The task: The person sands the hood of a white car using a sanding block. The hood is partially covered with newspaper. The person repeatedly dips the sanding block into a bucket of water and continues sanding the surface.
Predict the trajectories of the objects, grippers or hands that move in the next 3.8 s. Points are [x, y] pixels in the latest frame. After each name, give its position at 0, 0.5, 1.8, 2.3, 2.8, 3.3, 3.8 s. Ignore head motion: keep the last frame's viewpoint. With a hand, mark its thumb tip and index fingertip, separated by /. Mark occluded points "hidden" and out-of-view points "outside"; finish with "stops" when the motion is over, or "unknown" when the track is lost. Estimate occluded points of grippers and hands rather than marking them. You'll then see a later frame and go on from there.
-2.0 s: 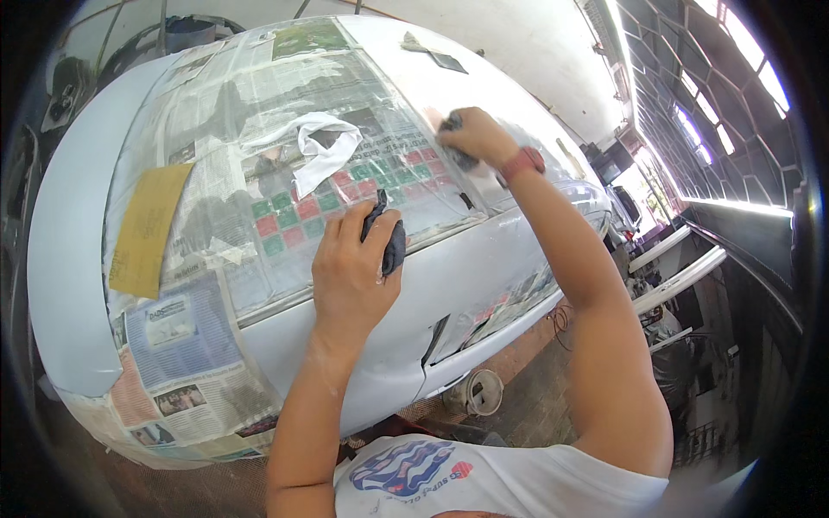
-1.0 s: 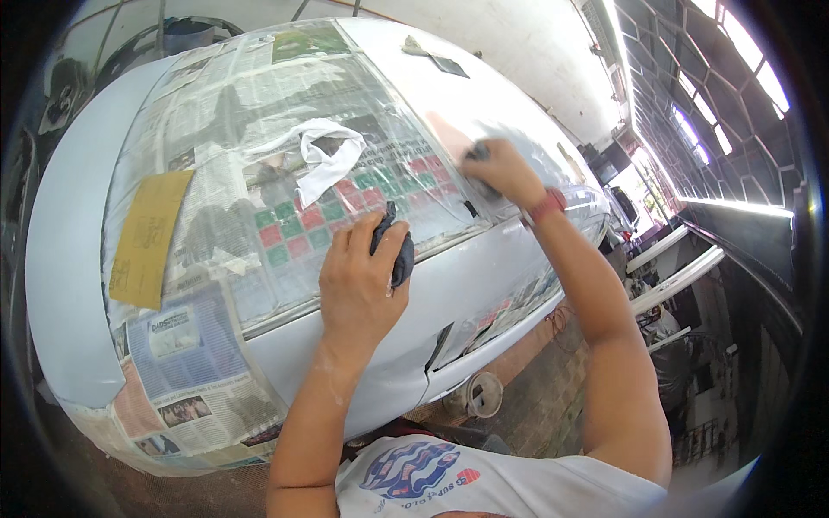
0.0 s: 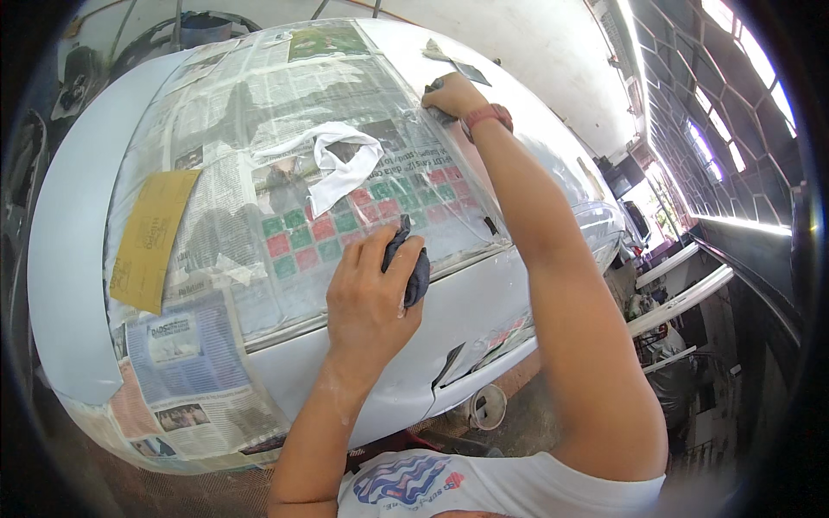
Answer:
worn folded gray sandpaper: [438, 104] [516, 216] [481, 159] [444, 114] [515, 217] [482, 162] [438, 115]
right hand: [424, 104]/[435, 99] [496, 206]/[504, 199] [468, 161]/[480, 162] [429, 112]/[442, 109] [496, 207]/[505, 202] [466, 165]/[476, 162] [428, 114]/[438, 110]

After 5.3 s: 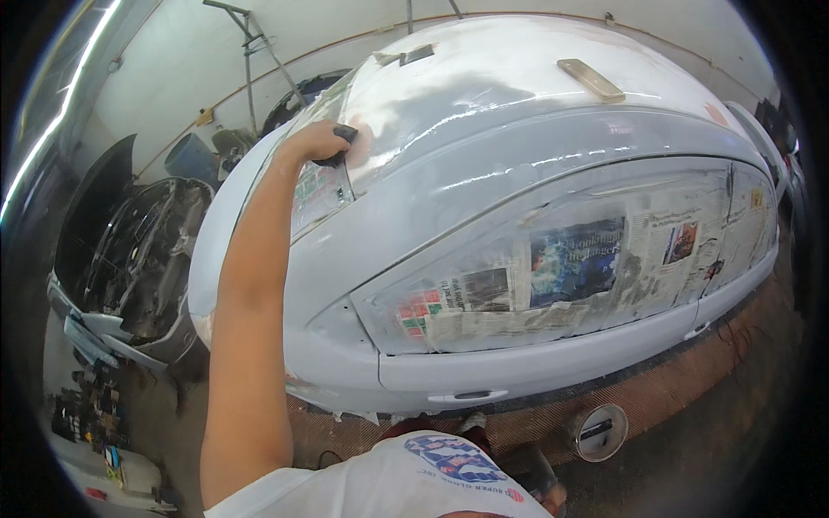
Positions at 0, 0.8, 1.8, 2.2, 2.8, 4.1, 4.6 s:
dark blue rag: [339, 142] [267, 238] [287, 246] [287, 247] [289, 244] [282, 257] [280, 257]
worn folded gray sandpaper: hidden [601, 418] [369, 161] [364, 155] [362, 150] [251, 233] [251, 233]
black sandpaper sheet: [417, 54] [417, 54] [417, 54] [417, 54] [417, 54] [413, 56] [400, 27]
left hand: [339, 154]/[334, 150] [276, 241]/[273, 218] [290, 259]/[280, 227] [289, 261]/[281, 229] [293, 259]/[282, 229] [285, 265]/[281, 239] [282, 262]/[276, 238]
right hand: [548, 478]/[552, 478] [613, 405]/[620, 403] [376, 169]/[392, 152] [370, 158]/[384, 149] [373, 156]/[386, 147] [391, 79]/[409, 70] [396, 21]/[414, 8]

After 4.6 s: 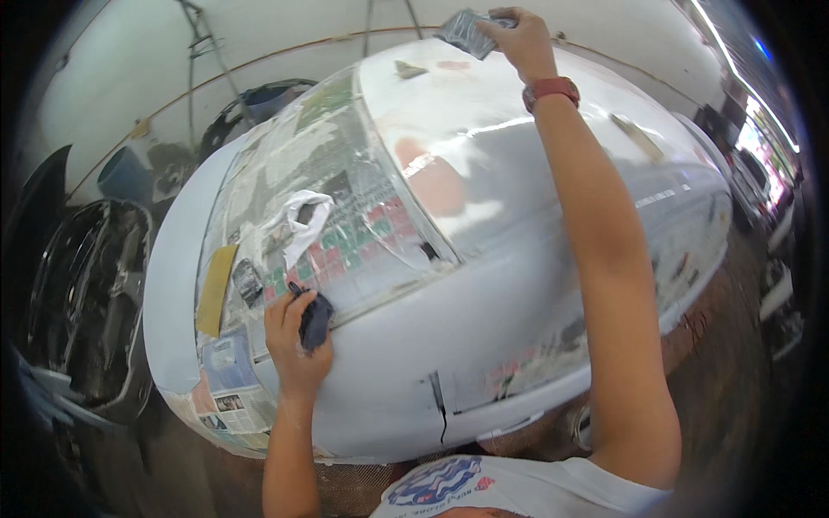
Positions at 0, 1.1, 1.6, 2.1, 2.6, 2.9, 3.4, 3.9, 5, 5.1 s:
dark blue rag: [315, 321] [483, 386] [516, 394] [545, 386] [572, 429] [607, 406] [644, 376] hidden [571, 411] [566, 413]
black sandpaper sheet: [469, 34] [522, 335] [560, 348] [574, 386] [628, 412] [644, 400] [668, 381] [653, 376] hidden hidden
tan sanding block: [637, 137] [622, 123] [635, 159] [585, 389] [600, 413] [625, 402] [651, 386] [639, 386] hidden hidden
left hand: [316, 327]/[309, 297] [488, 361]/[479, 343] [528, 367]/[517, 353] [567, 382]/[556, 377] [591, 400]/[596, 394] [628, 393]/[628, 390] [651, 384]/[650, 379] [639, 380]/[635, 384] [567, 415]/[575, 413] [562, 416]/[566, 414]
right hand: [474, 27]/[490, 17] [625, 129]/[636, 114] [667, 173]/[644, 165] [586, 419]/[599, 395] [600, 440]/[618, 417] [636, 423]/[652, 405] [660, 399]/[671, 387] [649, 387]/[655, 386] [569, 421]/[572, 426] [565, 423]/[565, 427]

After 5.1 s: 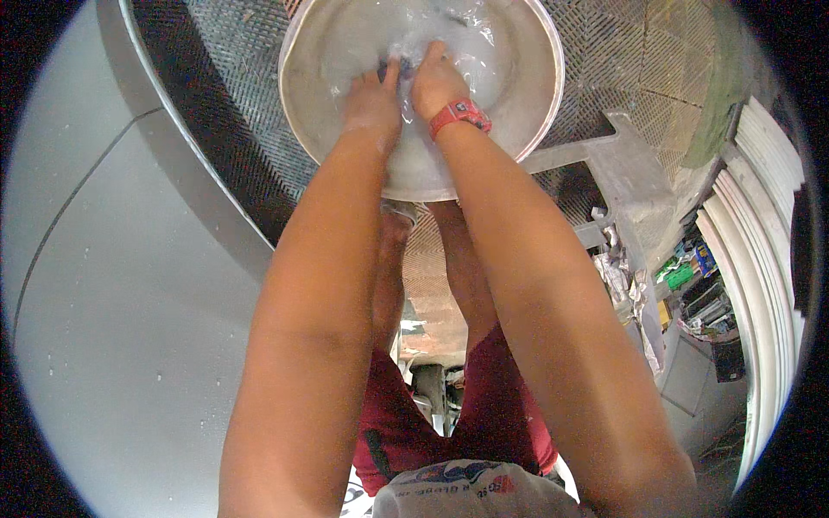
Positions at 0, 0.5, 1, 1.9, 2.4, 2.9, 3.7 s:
dark blue rag: [392, 69] [375, 282] hidden outside outside stops
black sandpaper sheet: hidden [492, 122] hidden outside outside outside outside
tan sanding block: hidden [506, 132] hidden outside outside outside outside
left hand: [395, 93]/[398, 62] [319, 264]/[400, 169] unknown
right hand: [425, 68]/[441, 56] [511, 111]/[481, 108] unknown

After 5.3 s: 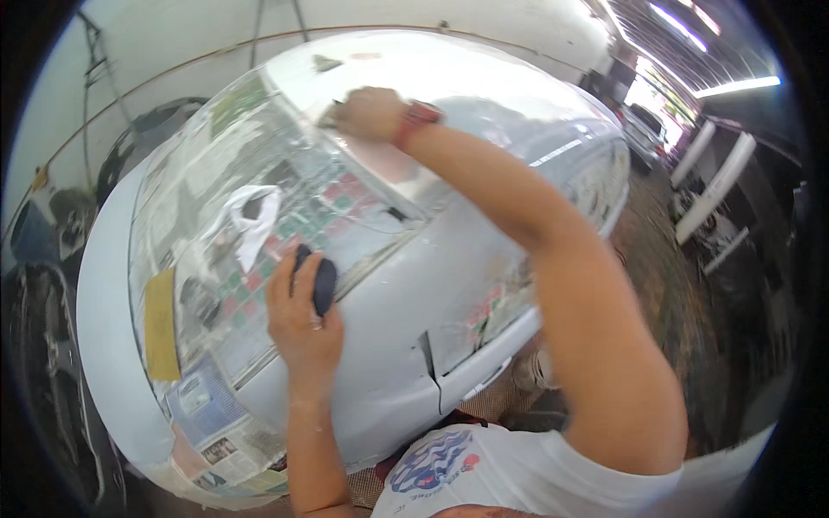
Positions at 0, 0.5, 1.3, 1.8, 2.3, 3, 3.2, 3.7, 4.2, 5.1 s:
black sandpaper sheet: [332, 114] [337, 117] [331, 117] [311, 94] [314, 94] [376, 103] [380, 133] [406, 153] [385, 130] [398, 182]
tan sanding block: [334, 119] [338, 122] [329, 128] [312, 98] [316, 95] [381, 110] [388, 147] [409, 168] [388, 135] [404, 186]
left hand: [318, 298]/[316, 255] [321, 286]/[316, 246] [321, 288]/[313, 247] [323, 290]/[318, 250] [325, 294]/[317, 250] [327, 282]/[321, 243] [319, 289]/[312, 250] [312, 286]/[304, 247] [309, 283]/[302, 247] [315, 287]/[307, 249]
right hand: [351, 125]/[351, 122] [347, 126]/[342, 115] [337, 136]/[331, 125] [325, 102]/[319, 97] [319, 96]/[323, 93] [402, 123]/[386, 117] [410, 147]/[385, 141] [434, 169]/[406, 161] [411, 149]/[390, 142] [411, 178]/[393, 165]

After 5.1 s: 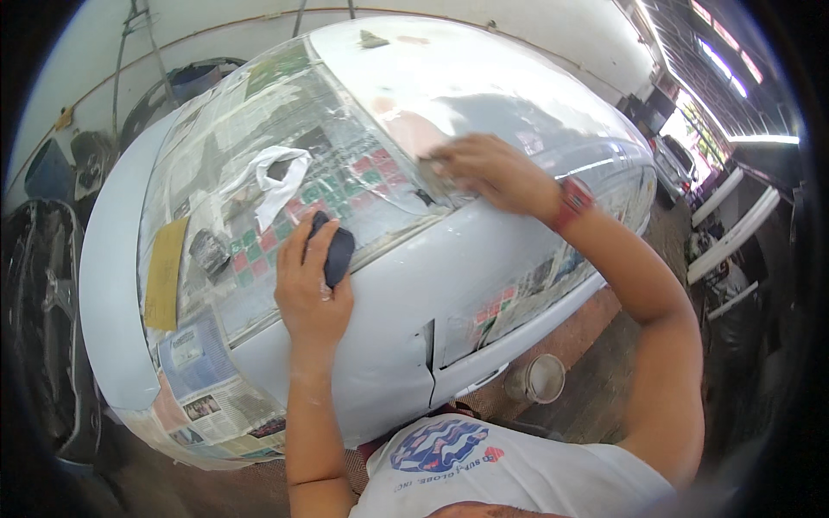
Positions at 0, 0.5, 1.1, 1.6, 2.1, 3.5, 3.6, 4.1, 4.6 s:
dark blue rag: [335, 253] [350, 250] [356, 249] [356, 250] [356, 250] [349, 248] [352, 250] [359, 248] [349, 247]
black sandpaper sheet: [438, 174] [429, 162] [382, 86] [402, 74] [421, 74] [427, 128] [432, 135] [417, 86] [372, 94]
tan sanding block: [443, 179] [438, 169] [388, 89] [407, 77] [425, 77] [430, 129] [435, 136] [422, 88] [377, 96]
left hand: [338, 261]/[337, 221] [344, 265]/[343, 223] [349, 262]/[348, 220] [352, 264]/[351, 223] [349, 265]/[349, 225] [345, 259]/[344, 221] [345, 259]/[344, 221] [353, 264]/[354, 224] [347, 259]/[345, 223]
right hand: [452, 172]/[436, 155] [450, 167]/[435, 153] [395, 97]/[391, 86] [410, 87]/[410, 78] [427, 86]/[425, 76] [425, 139]/[431, 124] [426, 140]/[434, 127] [416, 95]/[424, 88] [381, 102]/[383, 94]

